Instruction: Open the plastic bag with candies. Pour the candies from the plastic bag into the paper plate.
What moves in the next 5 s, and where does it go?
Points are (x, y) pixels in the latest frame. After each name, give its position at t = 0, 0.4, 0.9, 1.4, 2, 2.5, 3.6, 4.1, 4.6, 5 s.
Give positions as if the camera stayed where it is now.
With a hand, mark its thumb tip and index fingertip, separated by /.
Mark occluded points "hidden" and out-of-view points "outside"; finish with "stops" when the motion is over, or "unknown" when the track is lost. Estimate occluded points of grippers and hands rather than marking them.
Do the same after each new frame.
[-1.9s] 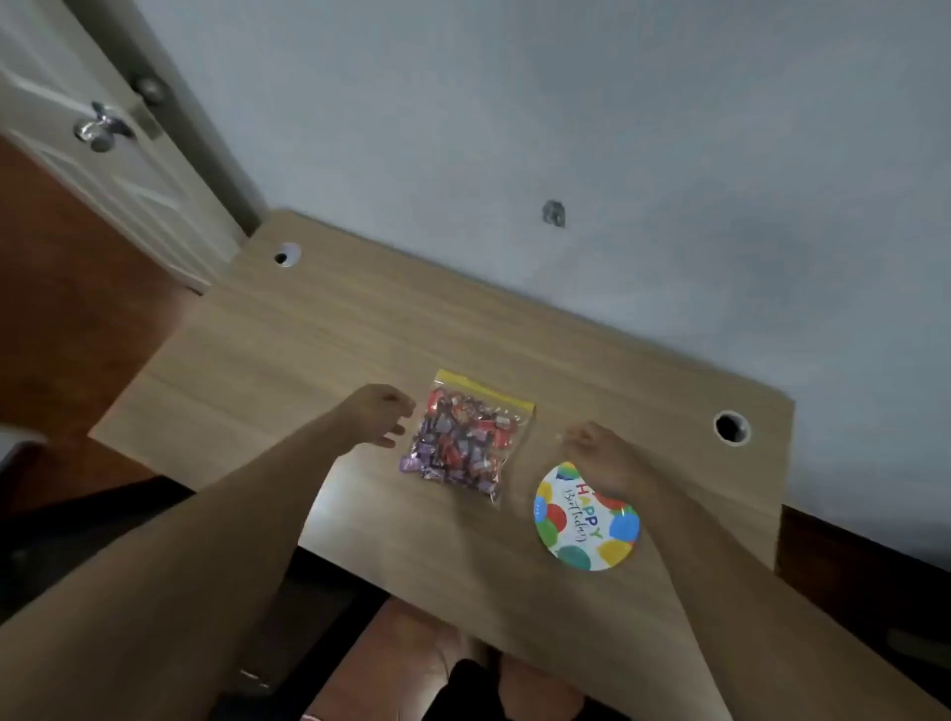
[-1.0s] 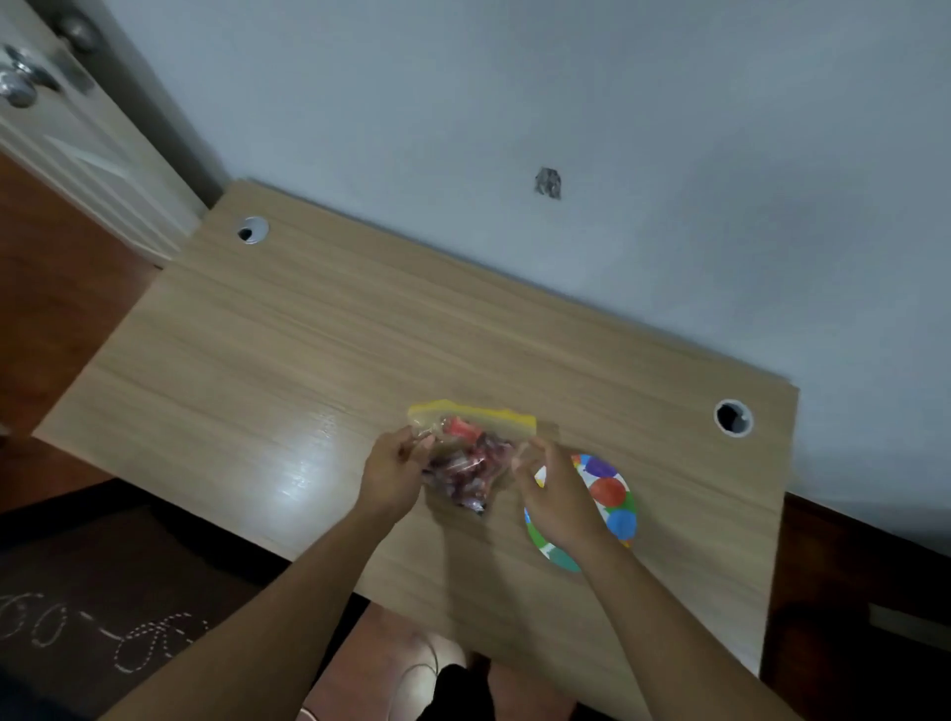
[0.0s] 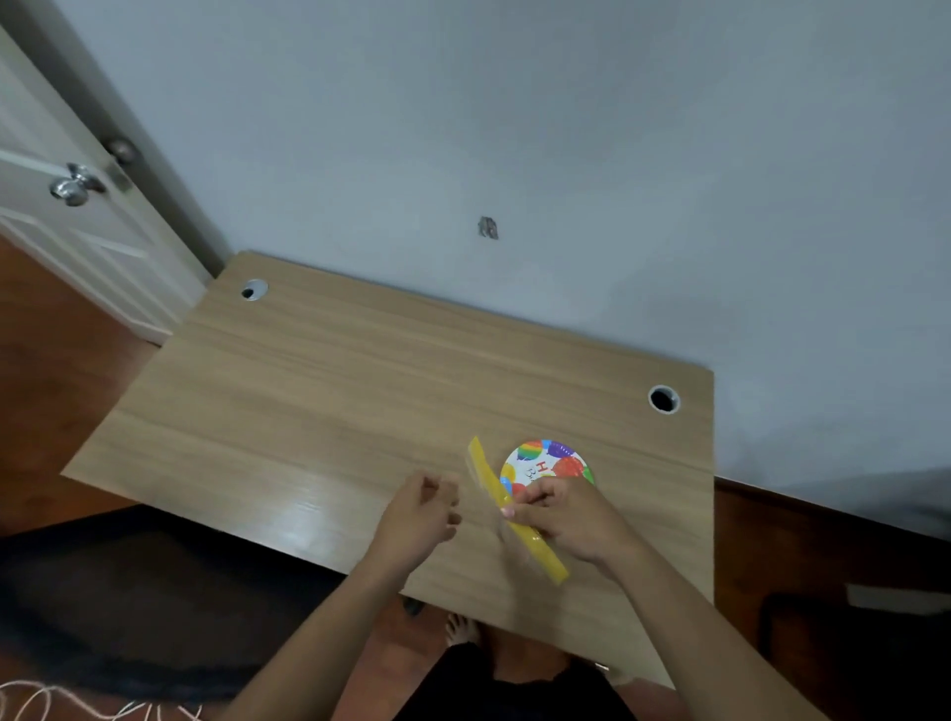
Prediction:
clear zip bag with yellow seal: (505, 513) (521, 536) (522, 529) (500, 518) (535, 567) (541, 554) (544, 557) (541, 560) (543, 553) (541, 550)
pile of wrapped candies: (492, 527) (524, 574) (537, 568) (499, 522) (542, 545) (540, 599) (545, 584) (540, 585) (545, 571) (544, 565)
left hand: (456, 480)/(455, 493) (516, 510)/(513, 530) (504, 517)/(518, 528) (452, 509)/(458, 523) (439, 526)/(473, 477) (516, 541)/(534, 536) (544, 524)/(541, 519) (534, 531)/(529, 519) (534, 522)/(531, 523) (529, 521)/(522, 547)
right hand: (504, 515)/(514, 513) (511, 533)/(526, 537) (518, 514)/(523, 528) (546, 496)/(555, 506) (541, 511)/(554, 512) (588, 473)/(579, 487) (567, 553)/(559, 548) (562, 550)/(555, 558) (574, 545)/(563, 554) (566, 535)/(556, 547)

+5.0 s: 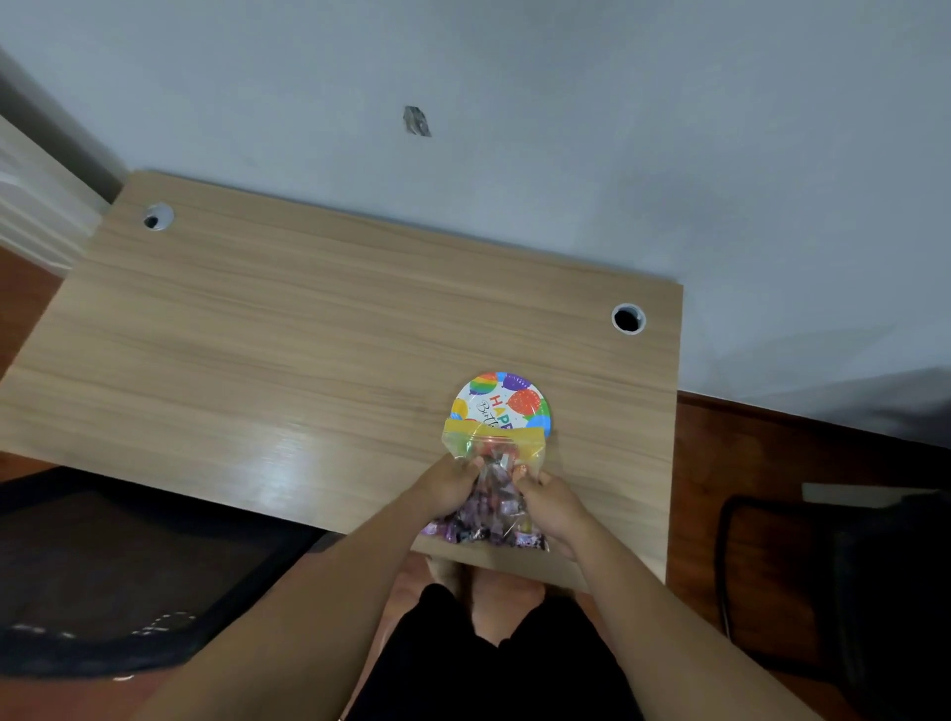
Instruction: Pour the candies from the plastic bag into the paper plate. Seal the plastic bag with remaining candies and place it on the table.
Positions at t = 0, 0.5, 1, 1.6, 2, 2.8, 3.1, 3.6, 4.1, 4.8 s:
clear zip bag with yellow seal: (492, 486) (493, 490) (498, 493) (496, 490) (496, 492) (501, 467) (510, 433) (501, 404) (455, 392) (422, 394)
pile of wrapped candies: (492, 502) (498, 462) (503, 430) stops
left hand: (480, 458)/(475, 483) (485, 465)/(487, 476) (500, 479)/(503, 487) (488, 479)/(492, 488) (485, 485)/(483, 501) (471, 436)/(479, 437) (462, 403)/(461, 413) (447, 373)/(457, 376) (427, 370)/(425, 367) (408, 366)/(405, 367)
right hand: (518, 469)/(507, 482) (521, 483)/(512, 490) (525, 494)/(518, 487) (531, 490)/(523, 490) (528, 487)/(524, 503) (536, 473)/(533, 470) (556, 443)/(542, 444) (522, 408)/(573, 333) (454, 383)/(460, 377) (400, 376)/(434, 378)

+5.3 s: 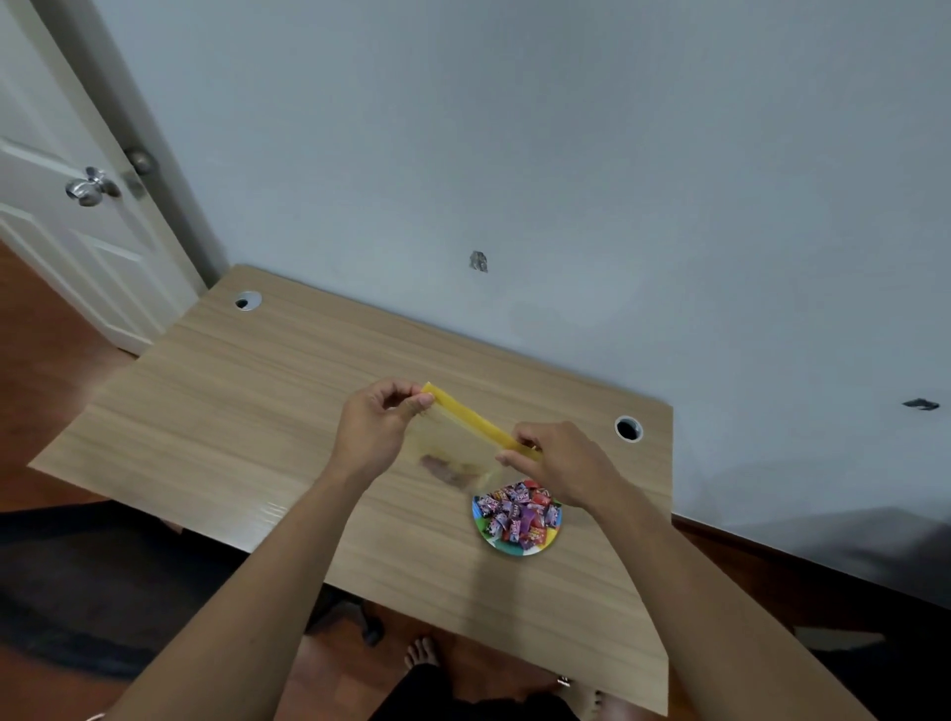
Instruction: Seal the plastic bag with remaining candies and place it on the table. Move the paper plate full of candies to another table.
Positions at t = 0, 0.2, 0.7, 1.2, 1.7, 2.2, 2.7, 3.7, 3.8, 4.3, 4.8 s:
clear zip bag with yellow seal: (465, 443) (468, 442) (456, 450) (415, 471) (411, 489) (418, 459) (413, 449) stops
colorful birthday paper plate: (517, 513) (517, 513) (517, 513) (517, 513) (517, 513) (517, 513) (517, 513) (534, 516) (542, 521) (636, 614) outside
pile of wrapped candies: (517, 513) (517, 513) (517, 513) (517, 513) (517, 513) (517, 513) (517, 513) (536, 514) (545, 519) (640, 613) outside
left hand: (426, 398)/(423, 400) (425, 404)/(425, 408) (398, 409)/(398, 418) (361, 431)/(361, 440) (371, 460)/(367, 461) (382, 417)/(362, 388) (441, 452)/(445, 456) (488, 502)/(489, 502) (494, 505)/(492, 507) (586, 571)/(587, 574) outside
right hand: (497, 451)/(527, 458) (499, 445)/(529, 455) (498, 448)/(532, 457) (461, 472)/(484, 485) (450, 475)/(470, 485) (475, 443)/(473, 440) (569, 486)/(564, 491) (581, 533)/(579, 538) (592, 537)/(591, 541) (706, 665)/(698, 664) outside

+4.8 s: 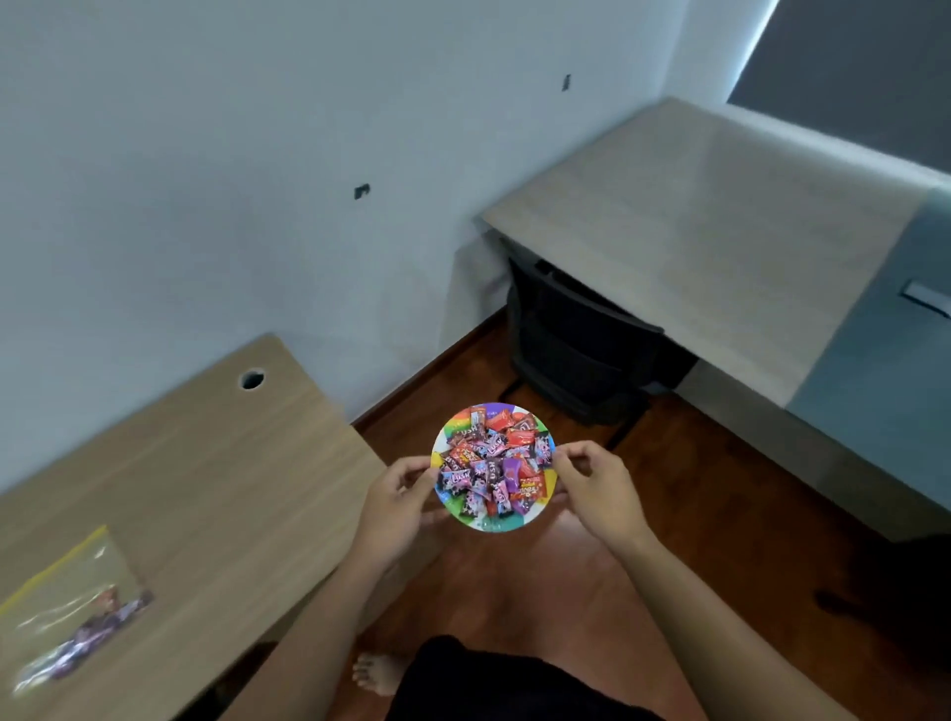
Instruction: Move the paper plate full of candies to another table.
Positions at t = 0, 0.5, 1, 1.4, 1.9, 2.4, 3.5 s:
colorful birthday paper plate: (495, 467) (739, 480) (890, 434) outside outside outside outside
pile of wrapped candies: (495, 465) (704, 479) (844, 448) (903, 403) (944, 352) outside (922, 331)
left hand: (434, 470)/(442, 469) (679, 455)/(686, 455) (833, 401)/(835, 404) (904, 342)/(903, 347) outside outside (935, 279)/(924, 291)
right hand: (553, 450)/(553, 459) (822, 490)/(813, 499) outside outside outside outside outside

